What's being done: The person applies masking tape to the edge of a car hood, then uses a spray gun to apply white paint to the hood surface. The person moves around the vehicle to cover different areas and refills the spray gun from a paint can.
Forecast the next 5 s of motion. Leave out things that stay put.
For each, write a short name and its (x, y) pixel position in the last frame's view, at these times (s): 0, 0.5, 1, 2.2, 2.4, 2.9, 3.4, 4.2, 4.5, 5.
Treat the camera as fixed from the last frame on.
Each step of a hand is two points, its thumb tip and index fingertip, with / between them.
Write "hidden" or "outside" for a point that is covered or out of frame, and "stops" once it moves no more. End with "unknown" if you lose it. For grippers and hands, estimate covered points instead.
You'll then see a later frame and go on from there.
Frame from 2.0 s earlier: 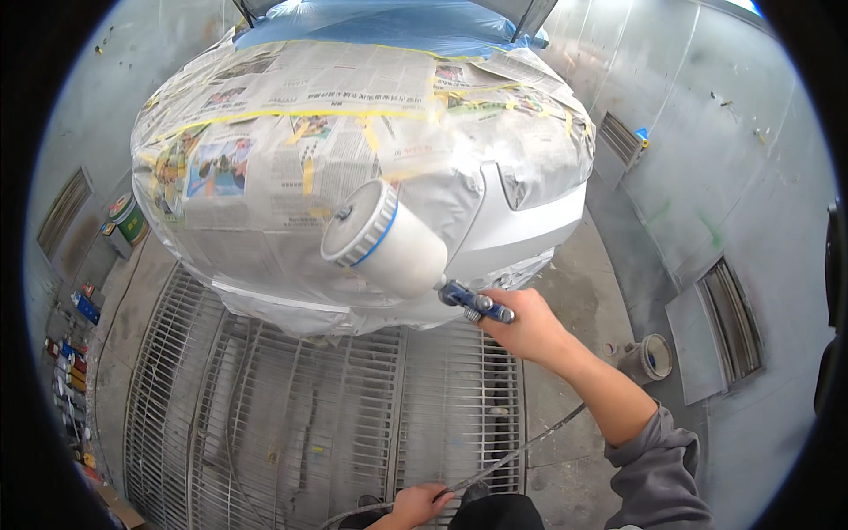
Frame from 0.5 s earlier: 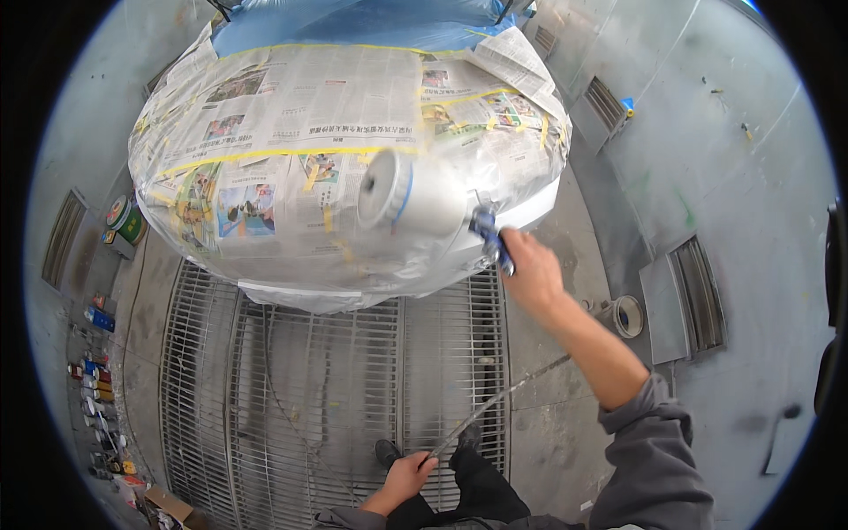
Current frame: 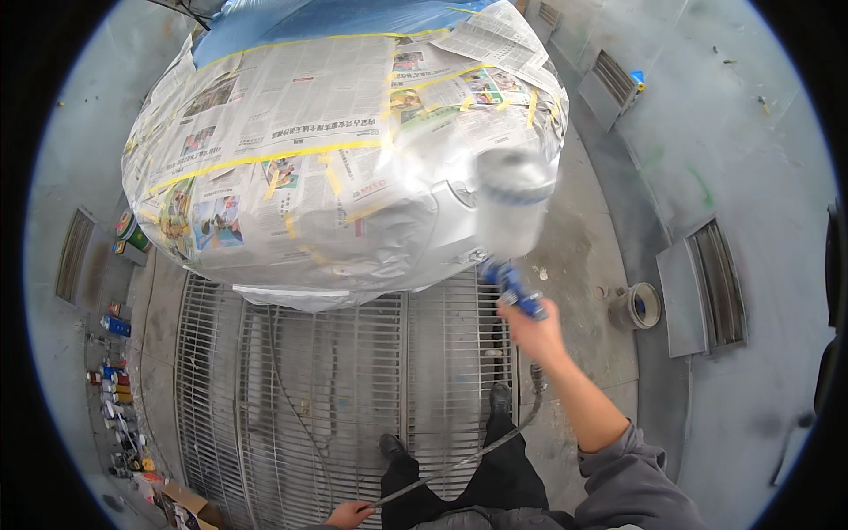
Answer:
blue spray gun with white paint cup: (509, 236) (570, 191) (513, 179) (564, 179) (509, 210) (525, 208) (613, 198) (500, 262) (585, 235) (494, 275)
dark air hose: (477, 454) (537, 421) (552, 402) (592, 351) (564, 379) (565, 382) (562, 363) (513, 388) (526, 371) (500, 380)
left hand: (376, 511)/(374, 513) outside (465, 510)/(460, 513) (534, 453)/(525, 445) (515, 466)/(506, 465) (505, 436)/(499, 440) (501, 390)/(495, 393) (474, 398)/(466, 403) (468, 388)/(460, 394) (465, 387)/(459, 397)
right hand: (503, 305)/(504, 308) (554, 247)/(554, 255) (529, 245)/(537, 257) (576, 227)/(576, 228) (532, 262)/(528, 252) (539, 259)/(542, 263) (597, 230)/(598, 236) (498, 297)/(498, 296) (561, 263)/(560, 269) (485, 305)/(488, 295)

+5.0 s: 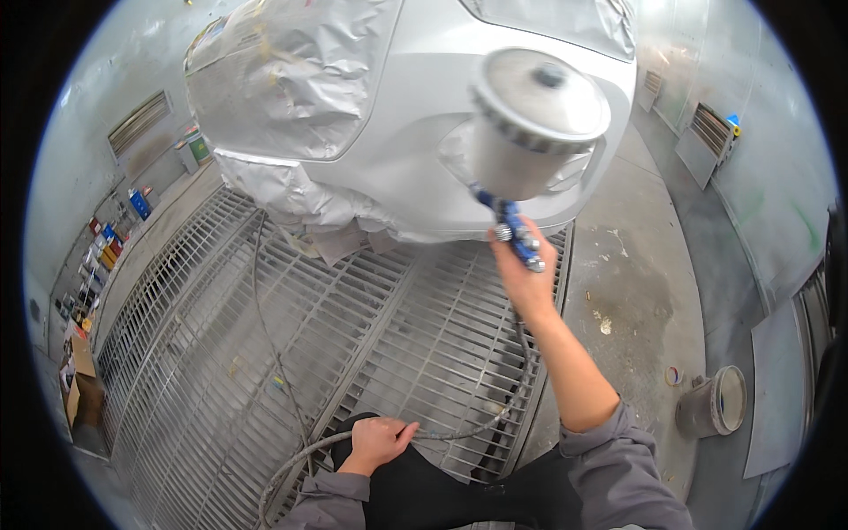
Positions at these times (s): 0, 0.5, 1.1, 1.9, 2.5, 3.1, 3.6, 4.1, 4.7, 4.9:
blue spray gun with white paint cup: (517, 170) (486, 176) (678, 173) (571, 196) (526, 205) (525, 241) (541, 240) (499, 277) (570, 277) (617, 261)
dark air hose: (477, 429) (465, 431) (516, 413) (464, 436) (465, 446) (454, 441) (439, 448) (427, 448) (487, 442) (542, 416)
right hand: (491, 233)/(503, 219) (462, 243)/(469, 233) (634, 226)/(637, 227) (513, 252)/(512, 266) (488, 273)/(492, 274) (484, 293)/(497, 284) (499, 294)/(505, 295) (463, 326)/(474, 310) (535, 314)/(539, 318) (585, 293)/(586, 297)

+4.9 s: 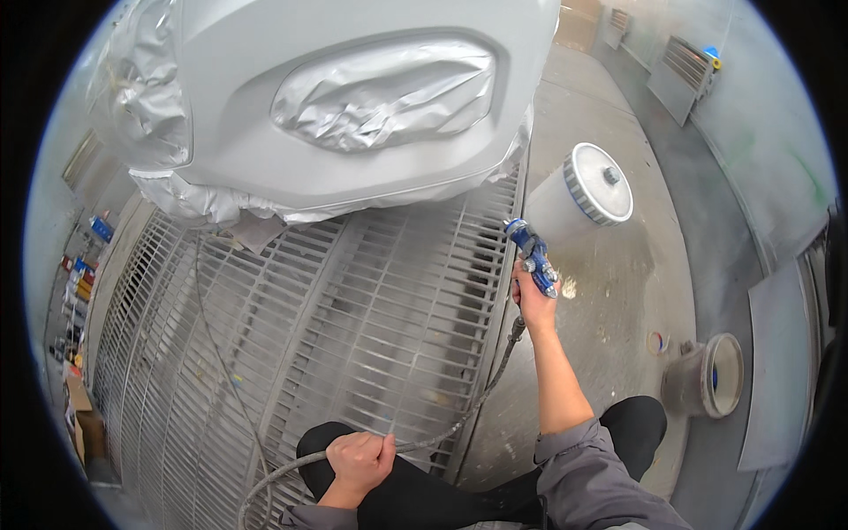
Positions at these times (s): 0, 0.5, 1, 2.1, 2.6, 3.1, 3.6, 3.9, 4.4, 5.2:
blue spray gun with white paint cup: (559, 216) (610, 176) (673, 88) hidden outside outside outside outside outside (640, 16)
dark air hose: (457, 427) (569, 356) (677, 306) (746, 172) (721, 128) (707, 134) (703, 156) (721, 160) (715, 183) (697, 190)
left hand: (392, 437)/(376, 454) (523, 452)/(508, 465) (610, 451)/(587, 455) (672, 353)/(661, 347) (683, 309)/(668, 310) (695, 295)/(680, 292) (693, 297)/(677, 293) (690, 313)/(678, 308) (679, 336)/(670, 342) (679, 311)/(668, 312)
right hand: (517, 262)/(520, 267) (588, 214)/(581, 222) (663, 134)/(651, 132) outside outside outside (631, 12)/(631, 22) (651, 2)/(649, 12) (667, 39)/(664, 49) (644, 58)/(647, 69)

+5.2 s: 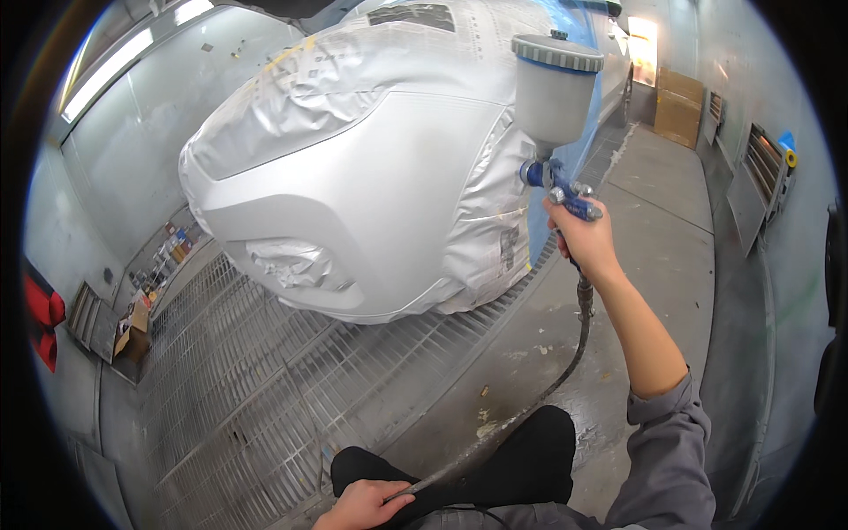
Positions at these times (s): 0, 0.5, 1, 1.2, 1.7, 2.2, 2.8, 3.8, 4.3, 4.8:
blue spray gun with white paint cup: (550, 132) (404, 229) (564, 184) (553, 214) (445, 295) (542, 265) (475, 320) (435, 329) (576, 286) (612, 235)
dark air hose: (523, 412) (455, 463) (468, 444) (466, 444) (436, 465) (448, 445) (426, 460) (433, 458) (431, 411) (429, 470)
left hand: (411, 500)/(413, 495) (391, 513)/(391, 502) (401, 503)/(398, 493) (401, 501)/(398, 492) (402, 511)/(395, 507) (405, 505)/(400, 498) (404, 513)/(399, 508) (405, 513)/(399, 505) (385, 496)/(377, 484) outside
right hand: (547, 204)/(555, 220) (416, 316)/(425, 312) (537, 251)/(540, 268) (526, 276)/(529, 289) (430, 358)/(437, 350) (510, 316)/(515, 322) (451, 367)/(456, 364) (429, 369)/(434, 362) (528, 310)/(524, 309) (553, 292)/(550, 294)

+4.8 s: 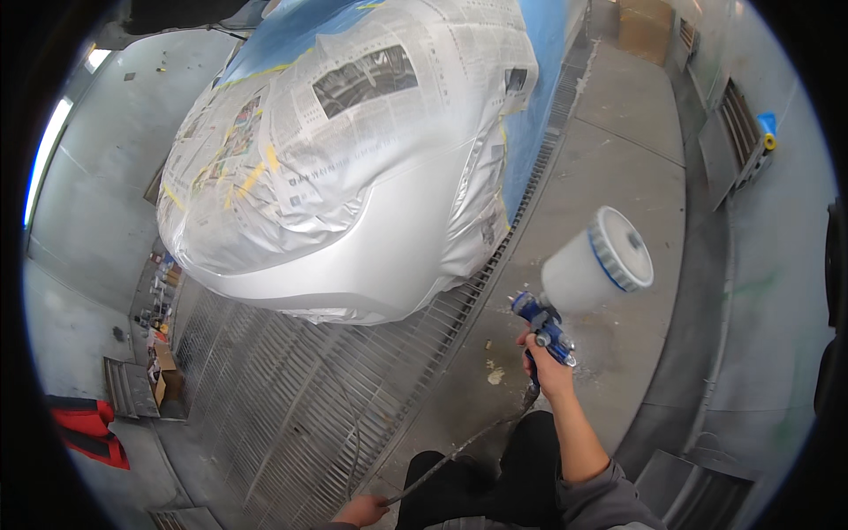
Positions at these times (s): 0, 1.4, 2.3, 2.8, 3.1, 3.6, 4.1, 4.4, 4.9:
blue spray gun with white paint cup: (572, 284) (547, 204) (509, 269) (501, 274) (593, 218) (713, 295) (777, 345) (369, 378) (108, 426)
dark air hose: (466, 443) (516, 428) (478, 442) (479, 457) (465, 413) (504, 529) outside outside (177, 473)
left hand: (393, 509)/(390, 501) outside outside outside outside outside outside outside/(247, 525) (189, 488)/(181, 475)
right hand: (527, 337)/(526, 331) (540, 238)/(536, 245) (494, 300)/(488, 307) (489, 304)/(488, 311) (556, 253)/(541, 250) (651, 373)/(646, 364) (627, 450)/(630, 432) (356, 408)/(365, 406) (137, 401)/(144, 403)

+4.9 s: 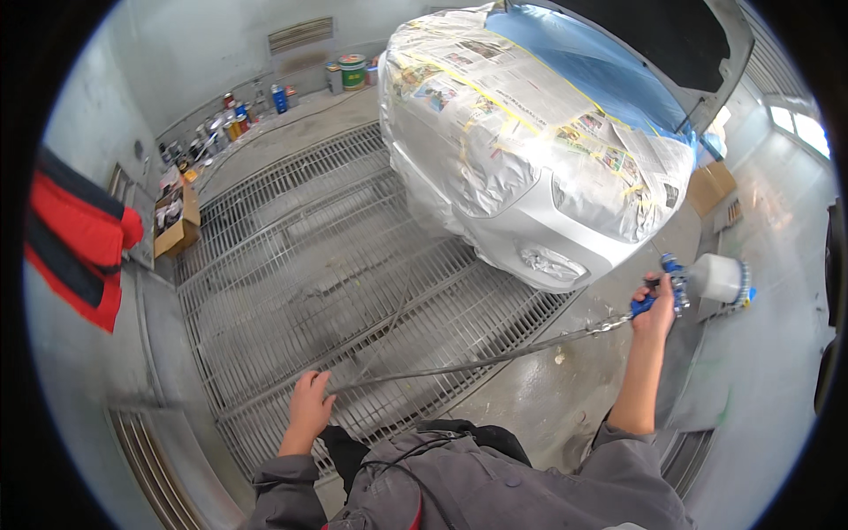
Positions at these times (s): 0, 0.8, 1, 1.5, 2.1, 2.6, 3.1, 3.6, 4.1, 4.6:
blue spray gun with white paint cup: (697, 282) (445, 122) (396, 93) (330, 48) (278, 24) (246, 74) (237, 99) (240, 102) (218, 128) (206, 143)
dark air hose: (484, 363) (299, 297) (270, 236) (251, 130) (239, 79) (237, 97) (237, 120) (240, 124) (237, 146) (239, 136)
white paper paint strainer in a cup: hidden hidden hidden (214, 122) (214, 122) (214, 122) (214, 122) (214, 124) (169, 161) (169, 165)
left hand: (330, 398)/(325, 376) (213, 192)/(216, 184) (192, 198)/(192, 198) (167, 220)/(165, 225) (216, 97)/(220, 95) (241, 101)/(241, 102) (224, 143)/(222, 145) (222, 136)/(219, 139) (177, 164)/(172, 174) (176, 164)/(172, 166)
right hand: (666, 275)/(659, 277) (406, 175)/(405, 186) (362, 133)/(363, 144) (309, 72)/(310, 78) (266, 42)/(272, 41) (236, 87)/(236, 85) (234, 112)/(235, 111) (237, 114)/(239, 114) (222, 139)/(223, 140) (215, 147)/(213, 146)

